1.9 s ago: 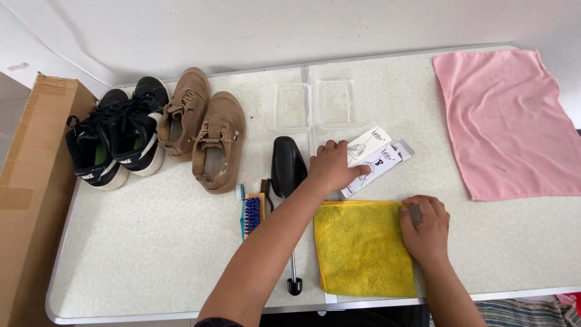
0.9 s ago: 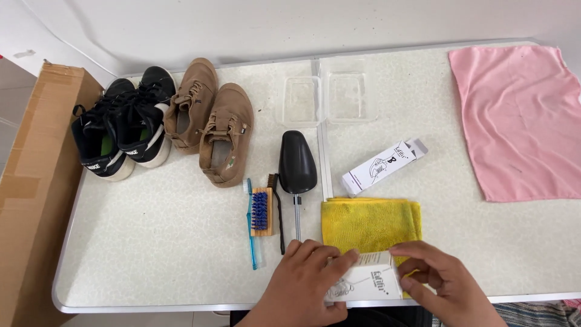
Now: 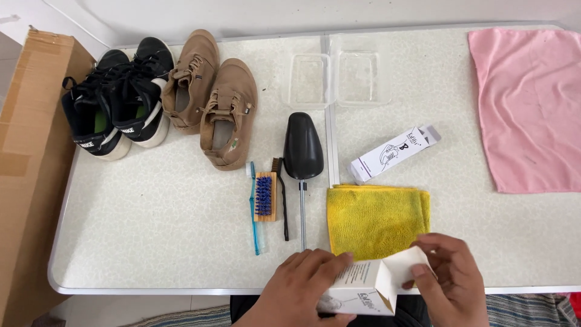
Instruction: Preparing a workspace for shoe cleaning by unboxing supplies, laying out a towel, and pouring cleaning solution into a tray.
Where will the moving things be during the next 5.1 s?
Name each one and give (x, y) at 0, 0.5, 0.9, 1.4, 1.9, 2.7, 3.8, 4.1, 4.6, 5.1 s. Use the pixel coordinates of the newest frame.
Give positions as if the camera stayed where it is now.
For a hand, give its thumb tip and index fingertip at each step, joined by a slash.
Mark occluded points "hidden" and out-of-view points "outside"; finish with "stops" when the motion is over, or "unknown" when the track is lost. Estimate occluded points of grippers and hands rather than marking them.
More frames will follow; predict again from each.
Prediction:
cream white product box: (361, 289) (366, 267) (366, 269) (373, 268) (375, 263) (381, 256) (444, 81) (448, 78) (429, 92) (429, 92)
white and purple box marked 8: (393, 153) (393, 153) (393, 153) (393, 153) (393, 153) (393, 153) (487, 88) (488, 74) (468, 82) (468, 82)
left hand: (354, 315)/(351, 257) (364, 286)/(356, 241) (362, 286)/(353, 269) (360, 278)/(375, 261) (363, 275)/(373, 263) (374, 271)/(380, 248) (456, 86)/(454, 39) (444, 78)/(447, 45) (309, 189)/(306, 167) (308, 250)/(304, 232)
right hand: (416, 265)/(421, 240) (377, 285)/(371, 268) (378, 288)/(378, 267) (383, 286)/(383, 267) (378, 286)/(373, 249) (379, 275)/(410, 252) (463, 96)/(536, 75) (461, 83)/(507, 69) (454, 115)/(493, 116) (339, 266)/(348, 246)

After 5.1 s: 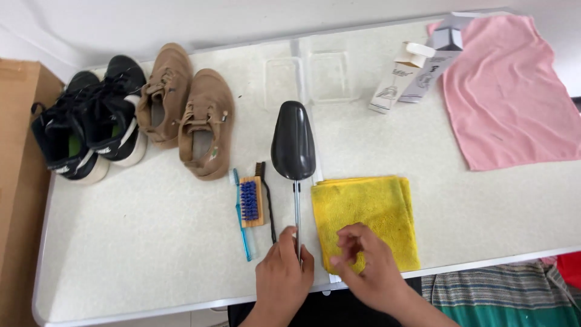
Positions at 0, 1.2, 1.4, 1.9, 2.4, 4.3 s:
black shoe tree: (294, 159) (575, 198) (566, 200) outside (497, 58) (497, 62)
yellow towel: (365, 223) (365, 223) (365, 223) (365, 223) (365, 223) (395, 187)
left hand: (302, 248)/(295, 230) (326, 250)/(339, 242) (334, 229)/(346, 217) (339, 217)/(349, 200) (339, 217)/(348, 201) (274, 230)/(281, 232)
right hand: (333, 258)/(339, 238) (526, 195)/(492, 226) (498, 190)/(493, 192) (538, 191)/(541, 177) (517, 112)/(530, 101) (520, 251)/(498, 231)

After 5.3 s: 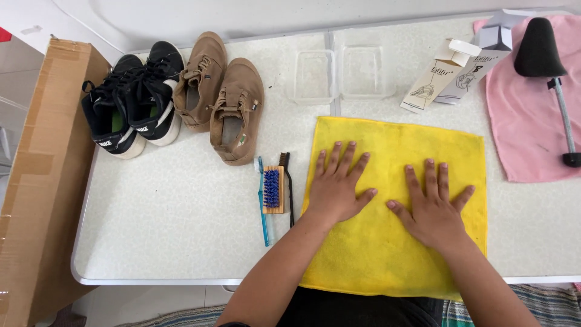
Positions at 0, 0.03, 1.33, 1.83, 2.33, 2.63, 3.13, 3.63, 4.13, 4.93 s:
yellow towel: (393, 204) (393, 205) (375, 168) stops
brown canvas shoe: (237, 111) (237, 111) (237, 111) (237, 111) (232, 112) (246, 121) (368, 218) (375, 219) (382, 216) (361, 226)
left hand: (375, 190)/(367, 155) (373, 190)/(364, 155) (310, 170)/(307, 150) (286, 207)/(264, 168) (219, 141)/(212, 148) (206, 158)/(198, 162) (316, 247)/(310, 252) (338, 236)/(338, 217) (329, 225)/(329, 220) (340, 218)/(336, 224)
right hand: (390, 200)/(408, 167) (390, 200)/(406, 167) (377, 181)/(392, 150) (378, 182)/(391, 151) (378, 182)/(391, 150) (377, 184)/(391, 151) (422, 191)/(424, 176) (423, 194)/(428, 180) (439, 195)/(453, 183) (385, 215)/(381, 208)

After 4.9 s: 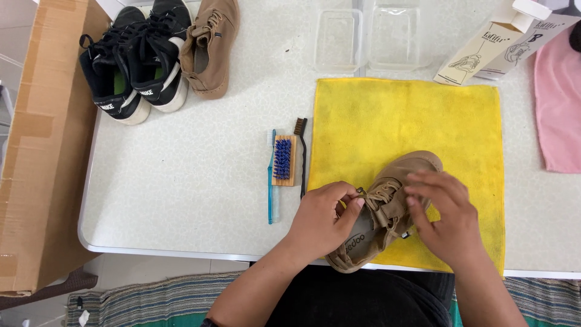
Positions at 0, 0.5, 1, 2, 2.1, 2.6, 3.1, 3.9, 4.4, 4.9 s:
left hand: (362, 200)/(356, 206) (354, 203)/(363, 189) (357, 201)/(363, 180) (359, 200)/(360, 192) (358, 198)/(359, 193) (359, 199)/(361, 194) (360, 200)/(364, 194) (362, 208)/(364, 203) stops
right hand: (410, 198)/(406, 190) (375, 233)/(383, 226) (363, 204)/(366, 204) (367, 209)/(381, 222) (366, 204)/(368, 205) (369, 207)/(370, 208) (373, 217)/(376, 221) (376, 222)/(386, 212) (364, 217)/(366, 214) (379, 192)/(373, 188)

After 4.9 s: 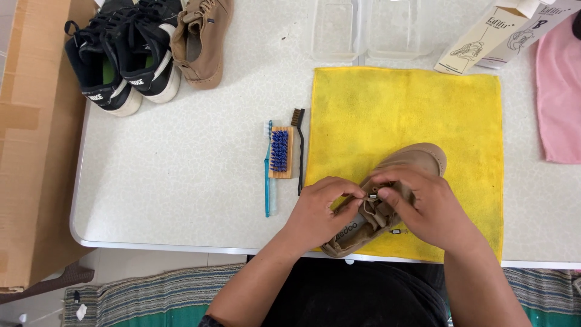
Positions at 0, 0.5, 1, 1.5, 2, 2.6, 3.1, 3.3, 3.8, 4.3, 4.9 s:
cream white product box: (482, 38) (482, 38) (482, 38) (482, 38) (482, 38) (482, 38) (482, 38) (482, 38) (482, 38) (495, 25) (493, 26)
brown canvas shoe: (384, 198) (383, 200) (386, 198) (384, 199) (390, 207) (385, 205) (395, 163) (395, 168) (402, 191) (406, 191) (390, 195)
left hand: (358, 202)/(365, 194) (358, 199)/(359, 192) (358, 219)/(362, 196) (356, 255)/(334, 229) (358, 263)/(332, 255) (352, 260)/(324, 218) (347, 207)/(318, 169) (348, 207)/(319, 170) (356, 207)/(360, 185) (366, 204)/(363, 173) (307, 62)/(299, 43)
right hand: (380, 186)/(373, 183) (395, 176)/(383, 173) (426, 211)/(421, 201) (371, 226)/(362, 233) (392, 239)/(379, 245) (396, 246)/(386, 244) (455, 326)/(442, 323) (442, 315)/(423, 309) (450, 183)/(424, 182) (488, 30)/outside (396, 231)/(398, 133)

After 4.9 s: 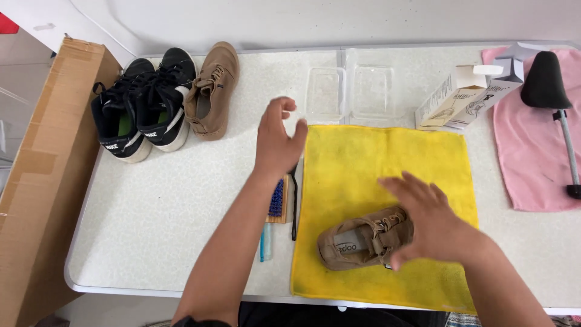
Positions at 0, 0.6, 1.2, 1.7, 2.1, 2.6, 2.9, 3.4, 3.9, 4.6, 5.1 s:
brown canvas shoe: (377, 238) (433, 215) (488, 204) (493, 208) stops
clear plastic tray: (325, 93) (328, 93) (342, 162) (345, 203) (334, 200) (334, 197) (334, 198) (338, 219) (338, 218) (338, 219) (343, 223)
clear plastic tray: (373, 91) (373, 91) (373, 91) (374, 90) (375, 109) (392, 156) (399, 193) (403, 229) (401, 229) (411, 229) (422, 233)
left hand: (301, 122)/(294, 108) (301, 101)/(304, 100) (308, 172)/(310, 174) (314, 220)/(313, 210) (305, 218)/(304, 206) (305, 218)/(303, 204) (305, 219)/(303, 204) (315, 241)/(308, 227) (305, 188)/(305, 173) (311, 191)/(315, 176) (316, 196)/(320, 181)
right hand: (384, 273)/(380, 182) (441, 255)/(458, 192) (466, 206)/(503, 183) (385, 123)/(381, 117) (387, 137)/(383, 142) (403, 192)/(398, 201) (409, 238)/(401, 248) (410, 273)/(407, 278) (422, 246)/(429, 234) (449, 231)/(436, 214) (466, 234)/(449, 216)

